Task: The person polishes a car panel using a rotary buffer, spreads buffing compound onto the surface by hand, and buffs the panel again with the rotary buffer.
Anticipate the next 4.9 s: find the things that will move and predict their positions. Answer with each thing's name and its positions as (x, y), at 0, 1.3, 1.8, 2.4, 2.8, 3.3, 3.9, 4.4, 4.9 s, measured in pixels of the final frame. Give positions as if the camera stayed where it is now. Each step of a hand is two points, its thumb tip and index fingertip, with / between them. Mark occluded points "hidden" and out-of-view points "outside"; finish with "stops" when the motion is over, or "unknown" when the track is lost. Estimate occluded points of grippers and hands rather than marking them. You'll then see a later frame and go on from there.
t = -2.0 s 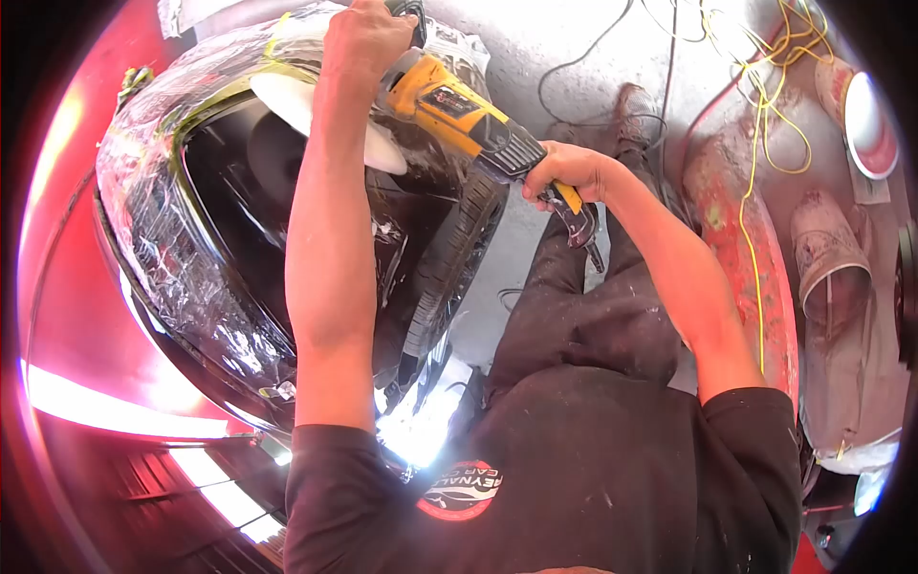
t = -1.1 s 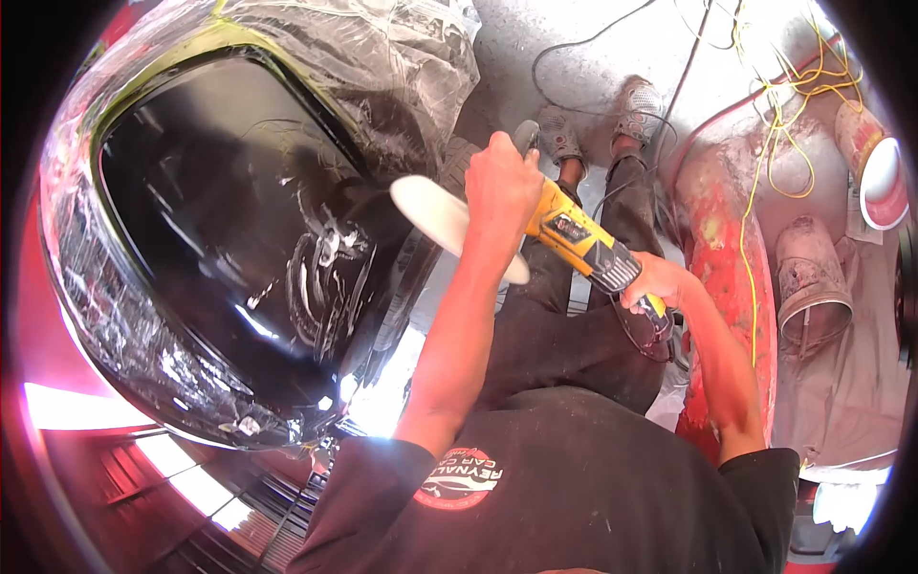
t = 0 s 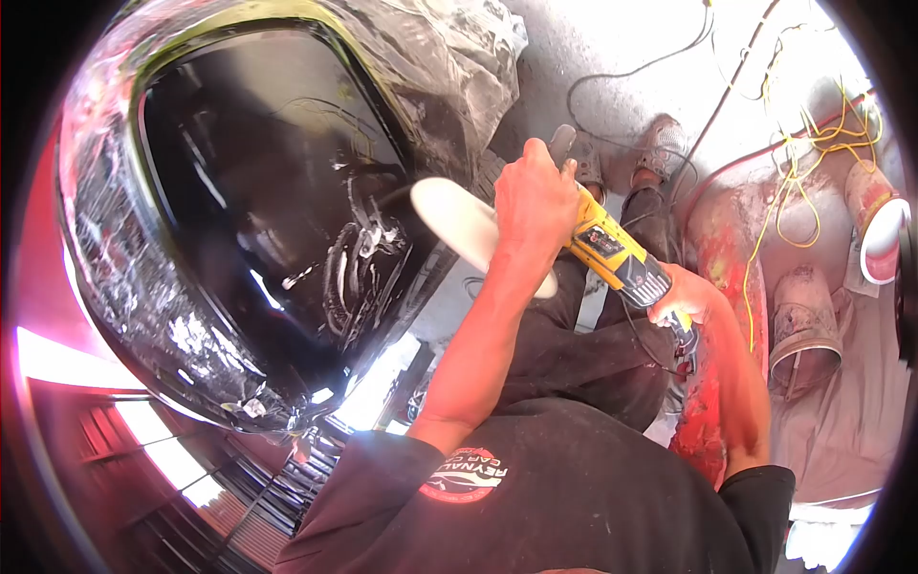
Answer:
yellow rotary buffer with white pad: (585, 227) (548, 297) (545, 329) (546, 297) (548, 295) (541, 297) (516, 276) (531, 333) (510, 339)
left hand: (571, 167)/(545, 171) (560, 248)/(529, 240) (554, 318)/(540, 308) (562, 269)/(546, 264) (567, 269)/(548, 264) (541, 286)/(528, 277) (506, 264)/(477, 253) (516, 340)/(499, 325) (484, 359)/(457, 353)
right hand: (653, 322)/(633, 287) (574, 390)/(571, 354) (555, 402)/(557, 366) (552, 367)/(549, 341) (557, 365)/(552, 337) (564, 363)/(573, 327) (566, 355)/(574, 316) (565, 398)/(577, 369) (562, 393)/(576, 363)

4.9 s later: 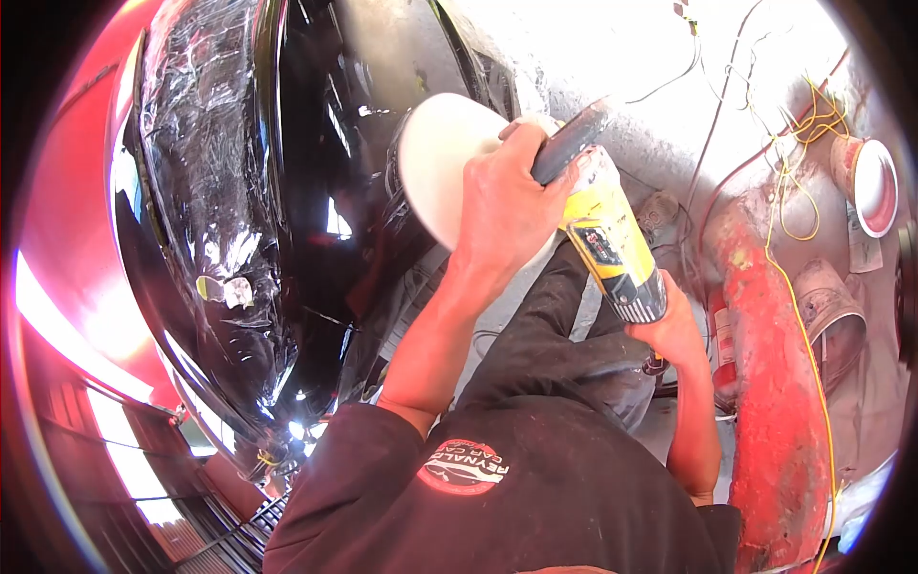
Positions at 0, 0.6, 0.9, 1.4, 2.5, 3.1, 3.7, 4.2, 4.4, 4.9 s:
yellow rotary buffer with white pad: (585, 208) (585, 212) (586, 240) (574, 252) (549, 321) (499, 278) (456, 359) (461, 390) (447, 399) (469, 136)
left hand: (577, 168)/(548, 162) (566, 169)/(534, 168) (566, 210)/(544, 180) (537, 241)/(503, 235) (504, 368)/(468, 370) (442, 329)/(397, 330) (386, 422)/(353, 417) (398, 454)/(371, 448) (396, 458)/(371, 451) (338, 129)/(307, 136)
right hand: (630, 324)/(641, 286) (631, 340)/(643, 296) (627, 359)/(637, 316) (626, 369)/(643, 319) (617, 408)/(636, 357) (625, 387)/(648, 333) (603, 448)/(627, 400) (595, 468)/(621, 435) (577, 482)/(600, 446) (677, 326)/(693, 240)

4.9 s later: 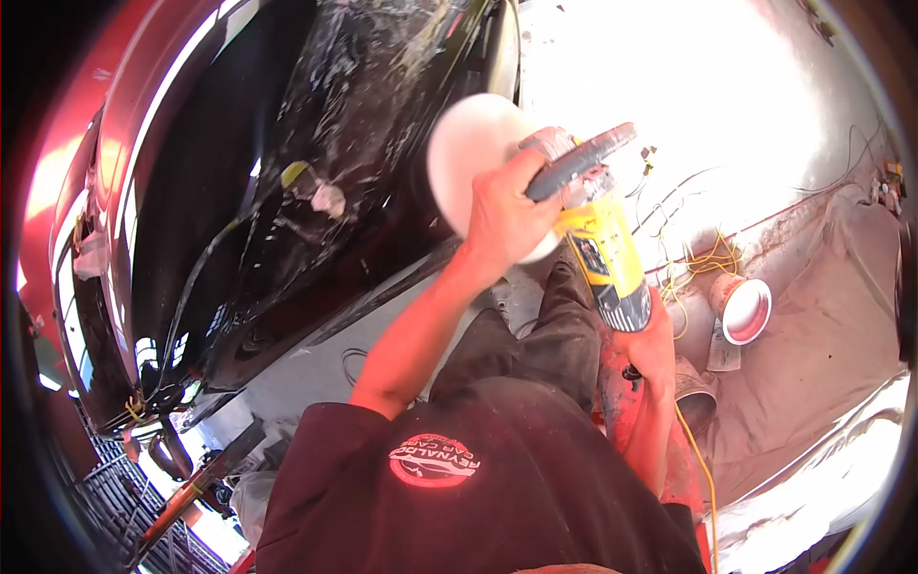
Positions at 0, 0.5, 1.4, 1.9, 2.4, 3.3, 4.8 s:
yellow rotary buffer with white pad: (582, 212) (597, 101) (572, 266) (577, 236) (578, 198) (592, 196) (581, 221)
left hand: (572, 185)/(550, 171) (608, 53)/(584, 43) (592, 241)/(580, 227) (593, 202)/(585, 187) (600, 160)/(591, 137) (611, 152)/(593, 147) (603, 188)/(588, 182)
right hand: (618, 327)/(631, 291) (628, 217)/(632, 193) (575, 363)/(584, 329) (586, 329)/(594, 297) (588, 299)/(596, 266) (601, 284)/(602, 258) (584, 317)/(581, 293)

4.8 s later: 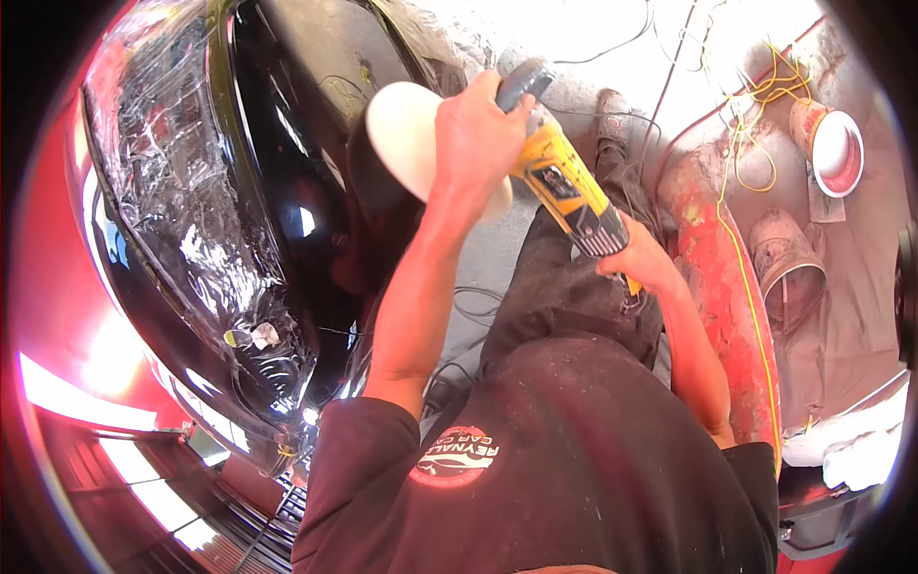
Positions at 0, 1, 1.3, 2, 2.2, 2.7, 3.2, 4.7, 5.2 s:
yellow rotary buffer with white pad: (536, 151) (575, 176) (576, 168) (562, 161) (531, 100) (538, 120) (512, 128) (492, 182) (541, 263)
left hand: (530, 100)/(506, 100) (566, 122)/(546, 124) (566, 114)/(547, 118) (546, 106)/(522, 108) (508, 51)/(476, 60) (515, 71)/(485, 78) (480, 86)/(453, 91) (469, 143)/(439, 120) (524, 264)/(510, 246)
right hand: (599, 266)/(593, 227) (641, 265)/(619, 238) (645, 258)/(621, 233) (634, 260)/(619, 223) (621, 218)/(609, 174) (616, 234)/(608, 188) (589, 244)/(586, 196) (565, 282)/(569, 231) (589, 351)/(597, 310)

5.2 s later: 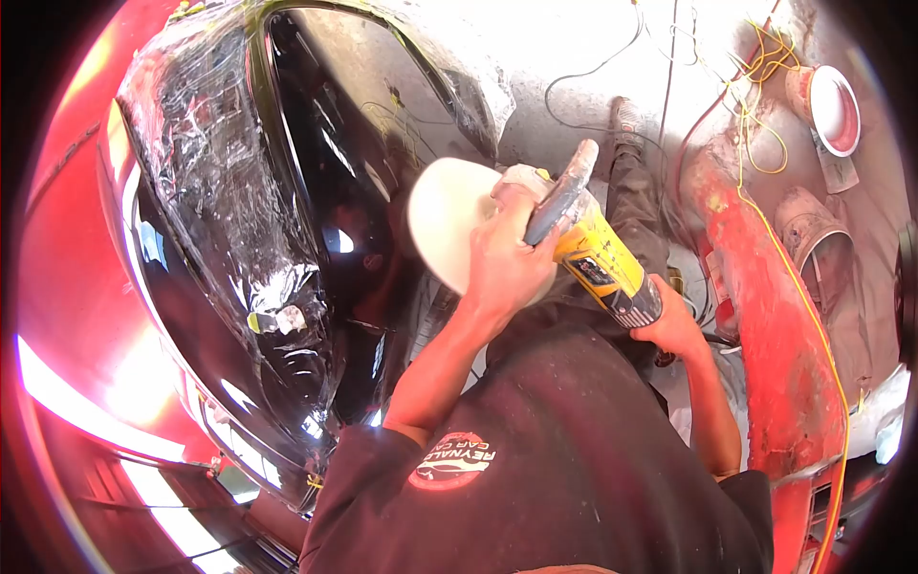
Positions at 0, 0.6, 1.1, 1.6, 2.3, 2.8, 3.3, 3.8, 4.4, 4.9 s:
yellow rotary buffer with white pad: (574, 232) (490, 51) (502, 65) (522, 84) (488, 67) (515, 212) (413, 38) (413, 63) (507, 341) (442, 257)
left hand: (556, 221)/(539, 205) (451, 2)/(423, 20) (467, 18)/(442, 27) (497, 37)/(474, 45) (442, 28)/(414, 33) (483, 280)/(456, 276) (343, 40)/(306, 48) (335, 59)/(308, 69) (467, 397)/(443, 401) (373, 304)/(329, 278)
right hand: (634, 331)/(637, 287) (612, 149)/(599, 112) (610, 168)/(600, 130) (622, 190)/(612, 150) (605, 168)/(597, 123) (637, 288)/(638, 228) (609, 104)/(587, 52) (602, 144)/(592, 93) (610, 392)/(622, 349) (602, 321)/(609, 268)

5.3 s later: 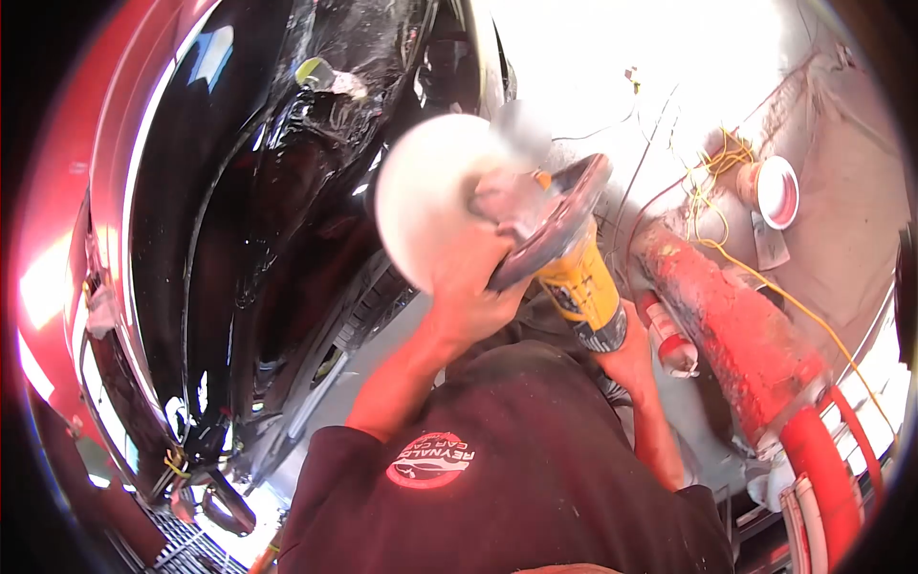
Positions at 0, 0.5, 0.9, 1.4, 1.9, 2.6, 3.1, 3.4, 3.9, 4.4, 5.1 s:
yellow rotary buffer with white pad: (548, 241) (577, 228) (572, 242) (575, 235) (577, 222) (561, 242) (555, 183) (553, 227) (574, 157) (568, 160) outside
left hand: (527, 263)/(512, 253) (582, 222)/(572, 216) (585, 223)/(576, 211) (590, 211)/(583, 199) (594, 190)/(588, 180) (556, 264)/(553, 260) (525, 199)/(511, 178) (529, 269)/(517, 257) (550, 172)/(527, 166) (546, 198)/(521, 188) outside
right hand: (585, 337)/(610, 298) (598, 320)/(610, 286) (583, 331)/(589, 300) (583, 325)/(586, 296) (580, 309)/(583, 286) (605, 332)/(621, 287) (614, 288)/(630, 239) (619, 322)/(633, 268) (648, 267)/(665, 220) (656, 272)/(669, 223) (665, 51)/(653, 27)

